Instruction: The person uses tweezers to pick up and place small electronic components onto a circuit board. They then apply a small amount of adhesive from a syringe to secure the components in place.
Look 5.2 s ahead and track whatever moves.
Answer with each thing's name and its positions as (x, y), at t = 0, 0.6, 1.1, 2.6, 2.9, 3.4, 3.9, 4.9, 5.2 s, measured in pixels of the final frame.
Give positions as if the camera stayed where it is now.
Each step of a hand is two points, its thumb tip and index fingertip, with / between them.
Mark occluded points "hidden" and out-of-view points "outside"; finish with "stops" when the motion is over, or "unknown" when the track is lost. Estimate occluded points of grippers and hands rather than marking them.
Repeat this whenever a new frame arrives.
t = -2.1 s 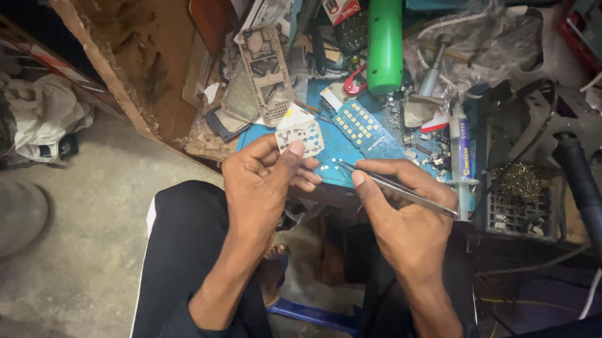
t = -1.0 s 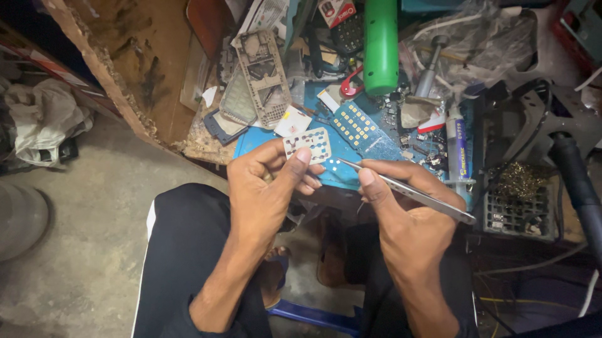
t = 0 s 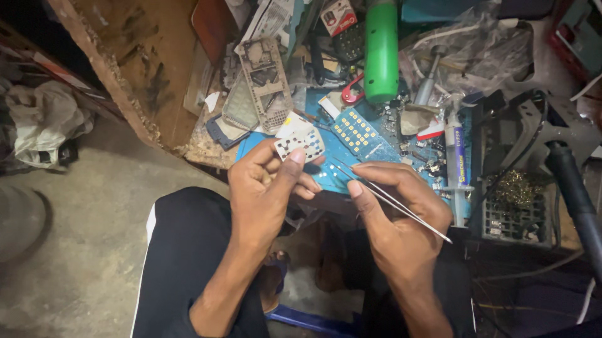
left hand: (299, 153)/(307, 151) (298, 152)/(307, 143) (299, 152)/(308, 144) (293, 148)/(304, 139) (292, 147)/(302, 138) (293, 147)/(303, 142) (293, 148)/(304, 142) (315, 165)/(319, 161) (315, 163)/(322, 165)

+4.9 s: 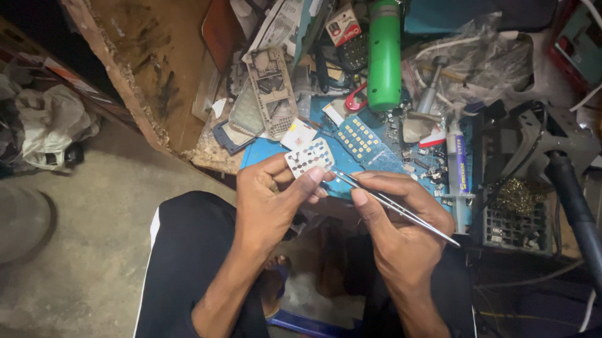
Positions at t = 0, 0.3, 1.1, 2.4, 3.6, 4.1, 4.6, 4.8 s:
metal tweezers: (395, 207) (396, 209) (394, 207) (392, 206) (393, 206) (394, 205) (411, 206) (406, 206)
right hand: (358, 192)/(364, 180) (359, 194)/(365, 181) (358, 195)/(364, 182) (357, 196)/(364, 183) (357, 196)/(363, 184) (359, 195)/(365, 183) (373, 192)/(376, 186) (368, 192)/(371, 186)

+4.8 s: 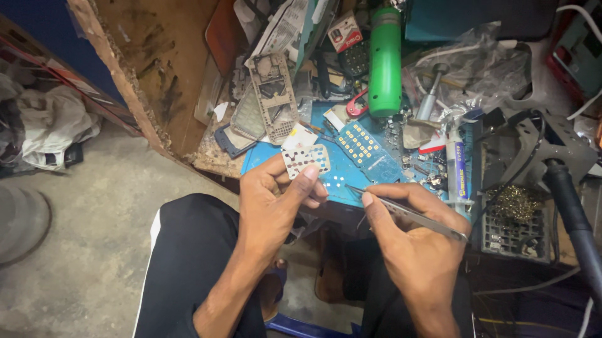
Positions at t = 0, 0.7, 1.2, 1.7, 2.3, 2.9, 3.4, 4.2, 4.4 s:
white perforated keypad membrane sheet: (306, 161) (308, 160) (344, 198) (337, 179) (320, 167) (324, 169) (325, 170) stops
left hand: (313, 167)/(319, 170) (315, 168)/(322, 172) (347, 208)/(352, 210) (334, 186)/(340, 190) (319, 174)/(326, 178) (319, 174)/(330, 182) stops

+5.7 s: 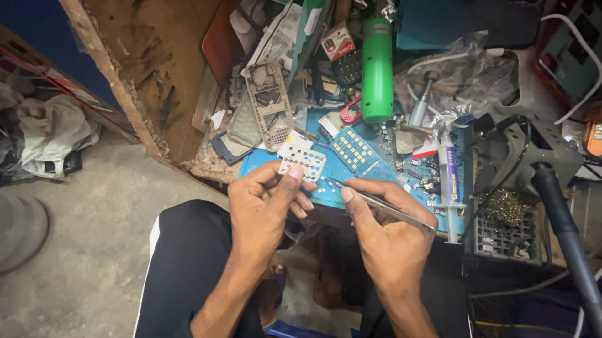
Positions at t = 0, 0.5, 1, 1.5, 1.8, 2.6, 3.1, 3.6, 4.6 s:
white perforated keypad membrane sheet: (302, 164) (325, 179) (329, 192) (317, 182) stops
metal tweezers: (382, 204) (400, 209) (399, 215) (399, 210) (396, 211) stops
left hand: (297, 170)/(307, 179) (319, 185)/(328, 197) (330, 192)/(337, 194) (318, 182)/(322, 191) (318, 181)/(322, 190) (321, 184)/(325, 187) stops
right hand: (348, 194)/(353, 184) (359, 190)/(363, 178) (352, 196)/(356, 186) (364, 196)/(369, 185) (361, 198)/(366, 187) stops

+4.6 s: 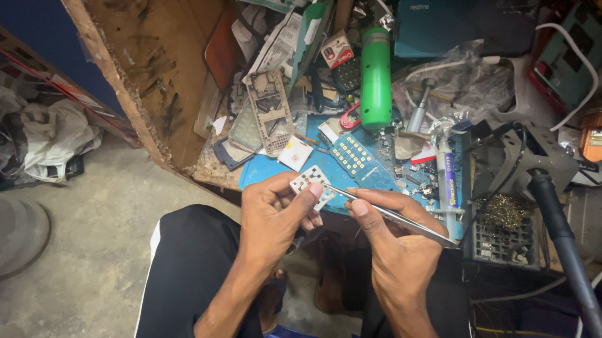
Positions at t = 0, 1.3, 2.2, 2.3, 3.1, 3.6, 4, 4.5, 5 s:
white perforated keypad membrane sheet: (313, 188) (297, 182) (299, 181) (300, 181) (314, 191) stops
left hand: (318, 187)/(322, 190) (300, 178)/(303, 182) (303, 177)/(306, 182) (305, 179)/(308, 185) (315, 189)/(321, 199) (314, 187)/(318, 196) (316, 188)/(319, 200) (315, 188)/(321, 191) (317, 187)/(322, 188)

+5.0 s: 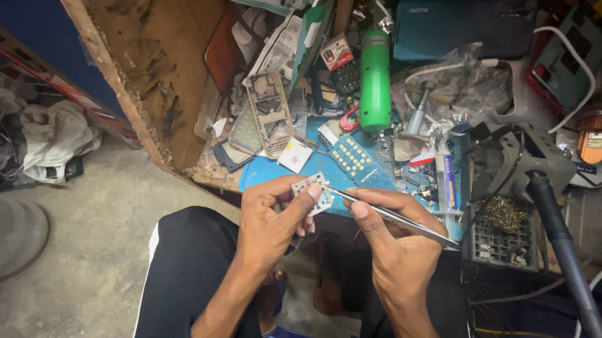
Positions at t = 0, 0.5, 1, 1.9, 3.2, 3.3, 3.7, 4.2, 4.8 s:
white perforated keypad membrane sheet: (312, 194) (313, 194) (314, 194) (295, 184) (318, 193) stops
left hand: (317, 188)/(323, 189) (318, 189)/(324, 192) (319, 188)/(324, 190) (299, 177)/(304, 186) (315, 187)/(324, 186) stops
right hand: (358, 206)/(364, 194) (358, 206)/(364, 194) (359, 205)/(365, 194) (353, 194)/(358, 184) (356, 203)/(363, 193) stops

